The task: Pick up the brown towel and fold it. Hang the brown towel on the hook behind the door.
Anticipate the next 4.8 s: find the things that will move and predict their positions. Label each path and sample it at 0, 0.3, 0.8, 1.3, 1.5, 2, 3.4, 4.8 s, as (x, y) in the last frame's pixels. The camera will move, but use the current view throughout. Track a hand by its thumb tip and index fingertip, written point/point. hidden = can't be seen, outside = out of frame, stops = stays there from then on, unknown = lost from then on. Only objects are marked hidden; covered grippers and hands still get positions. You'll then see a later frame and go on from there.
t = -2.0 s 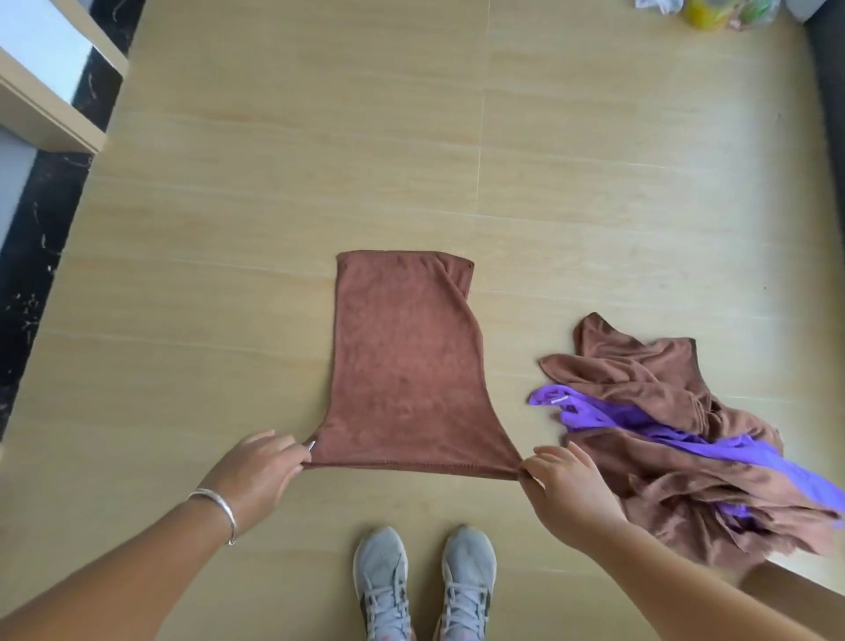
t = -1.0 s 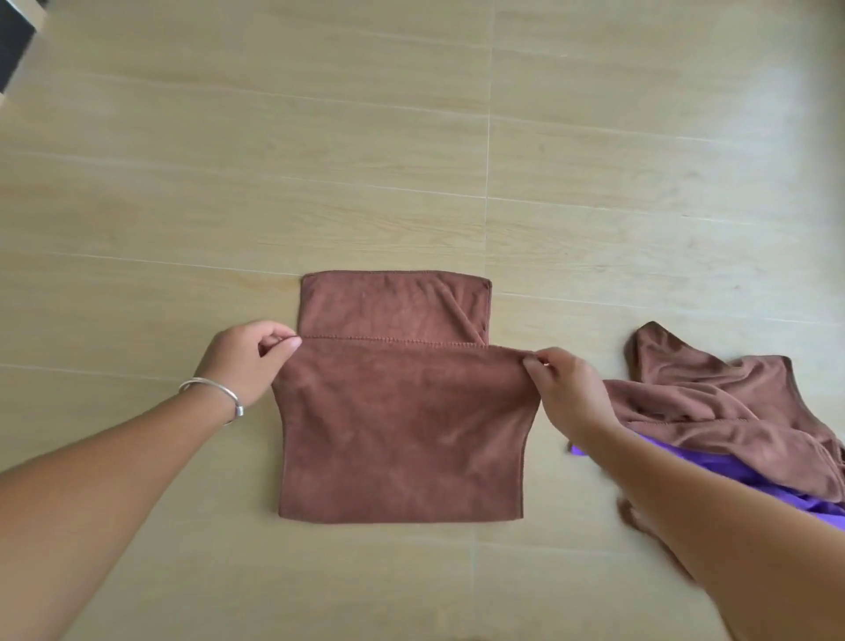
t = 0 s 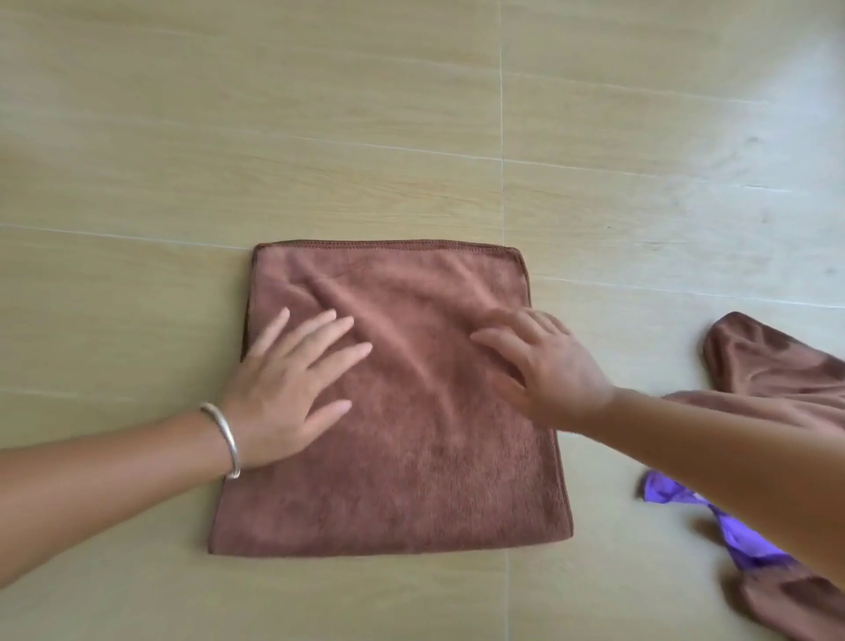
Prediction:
brown towel: (396, 399) (397, 398) (394, 391) (405, 359) (444, 418) hidden hidden hidden
left hand: (347, 402)/(361, 346) (293, 571)/(323, 484) (272, 534)/(289, 500) (137, 515)/(168, 441) outside/(11, 319) unknown
right hand: (490, 371)/(477, 335) (497, 555)/(464, 484) (517, 537)/(486, 507) (668, 452)/(625, 392) outside/(766, 257) unknown

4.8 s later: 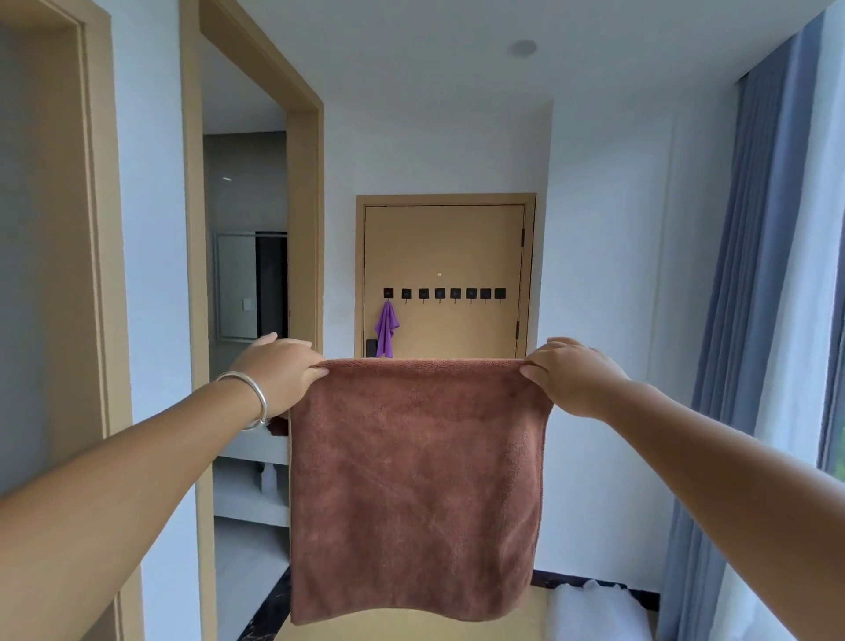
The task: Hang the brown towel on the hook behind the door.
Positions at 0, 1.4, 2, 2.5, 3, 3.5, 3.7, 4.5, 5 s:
brown towel: (416, 486) (380, 374) (363, 352) (383, 343) (389, 339) (388, 328) (391, 324) (401, 316) (400, 319)
left hand: (322, 362)/(330, 375) (339, 332)/(337, 341) (337, 322)/(332, 331) (356, 315)/(355, 322) (366, 316)/(365, 322) (373, 307)/(374, 311) (375, 307)/(379, 309) (386, 300)/(397, 297) (396, 305)/(399, 308)
right hand: (524, 360)/(525, 375) (433, 330)/(434, 335) (413, 324)/(414, 328) (421, 315)/(422, 319) (422, 316)/(424, 322) (422, 310)/(424, 315) (423, 307)/(423, 312) (419, 300)/(413, 298) (416, 308)/(413, 306)

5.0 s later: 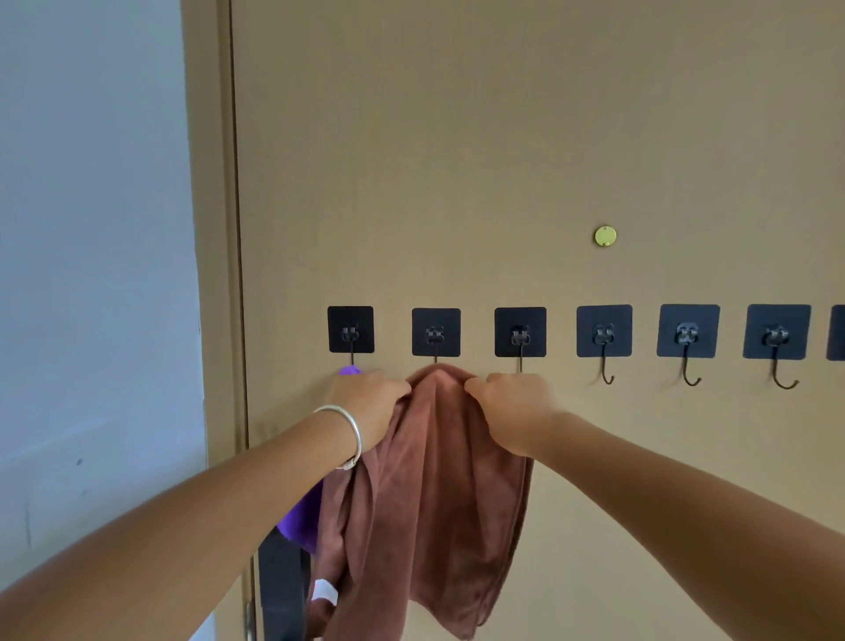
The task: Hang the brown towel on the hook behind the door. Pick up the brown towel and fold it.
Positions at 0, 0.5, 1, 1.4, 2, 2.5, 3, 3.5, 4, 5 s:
brown towel: (425, 502) (436, 522) (433, 516) (433, 516) hidden hidden hidden hidden hidden hidden
left hand: (389, 390)/(407, 397) (414, 464)/(409, 442) (485, 355)/(477, 356) (708, 438)/(704, 368) outside unknown
right hand: (487, 399)/(472, 386) (461, 462)/(450, 437) (545, 406)/(536, 390) (782, 454)/(784, 419) unknown

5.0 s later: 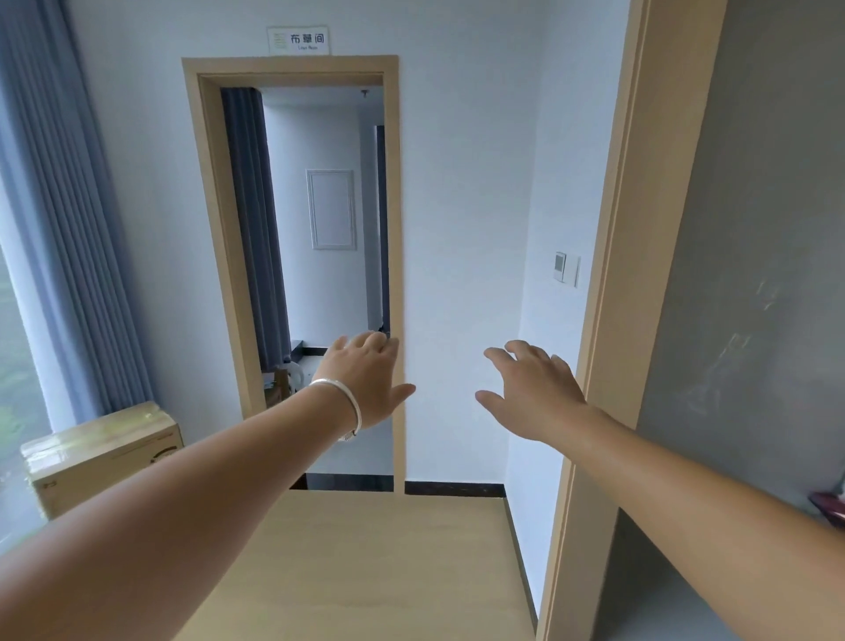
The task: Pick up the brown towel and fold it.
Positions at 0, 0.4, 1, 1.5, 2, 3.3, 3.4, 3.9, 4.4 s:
left hand: (415, 381)/(396, 339) (423, 350)/(411, 320) (383, 291)/(379, 274) (310, 305)/(302, 294) (207, 333)/(186, 323) (104, 603)/(83, 624) (119, 620)/(106, 639) outside outside
right hand: (479, 387)/(488, 349) (471, 354)/(477, 329) (415, 296)/(419, 280) (336, 300)/(336, 288) (235, 318)/(225, 307) (102, 571)/(81, 578) (103, 589)/(83, 598) (104, 638)/outside (75, 620)/(74, 623)

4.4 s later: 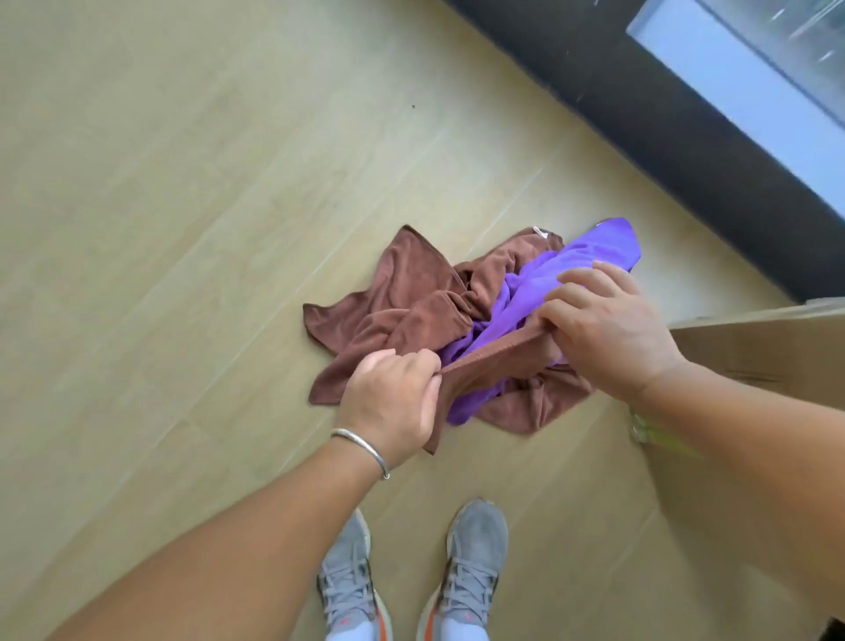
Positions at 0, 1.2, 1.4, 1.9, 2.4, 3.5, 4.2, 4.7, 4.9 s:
brown towel: (495, 359) outside outside (169, 495) (169, 495) (77, 613) outside outside hidden
right hand: (569, 322)/(559, 321) outside outside outside (248, 635)/(233, 601) (243, 617)/(222, 624) outside unknown

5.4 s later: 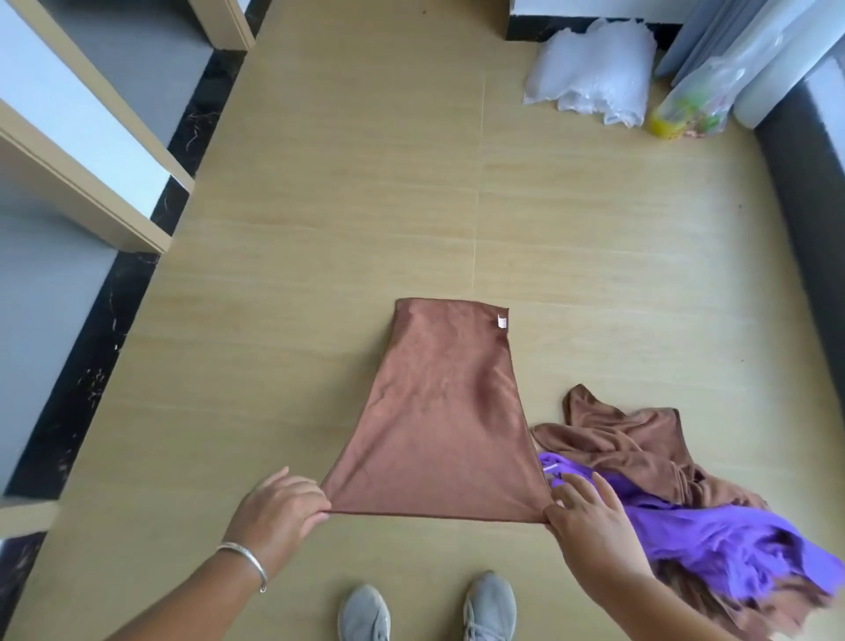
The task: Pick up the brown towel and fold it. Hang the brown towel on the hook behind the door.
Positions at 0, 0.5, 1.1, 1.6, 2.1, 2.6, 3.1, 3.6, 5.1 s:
brown towel: (442, 423) (435, 485) (441, 455) (444, 451) (447, 409) (447, 401) (426, 433) (419, 359) hidden
left hand: (321, 545)/(319, 535) (341, 518)/(346, 515) (390, 382)/(391, 382) (412, 453)/(415, 424) (407, 454)/(419, 428) (390, 463)/(398, 448) (355, 436)/(363, 413) (235, 303)/(270, 266) unknown
right hand: (563, 564)/(563, 549) (522, 557)/(524, 551) (502, 393)/(509, 391) (470, 458)/(471, 431) (473, 466)/(469, 435) (481, 477)/(474, 457) (486, 441)/(483, 419) (551, 303)/(534, 277) unknown

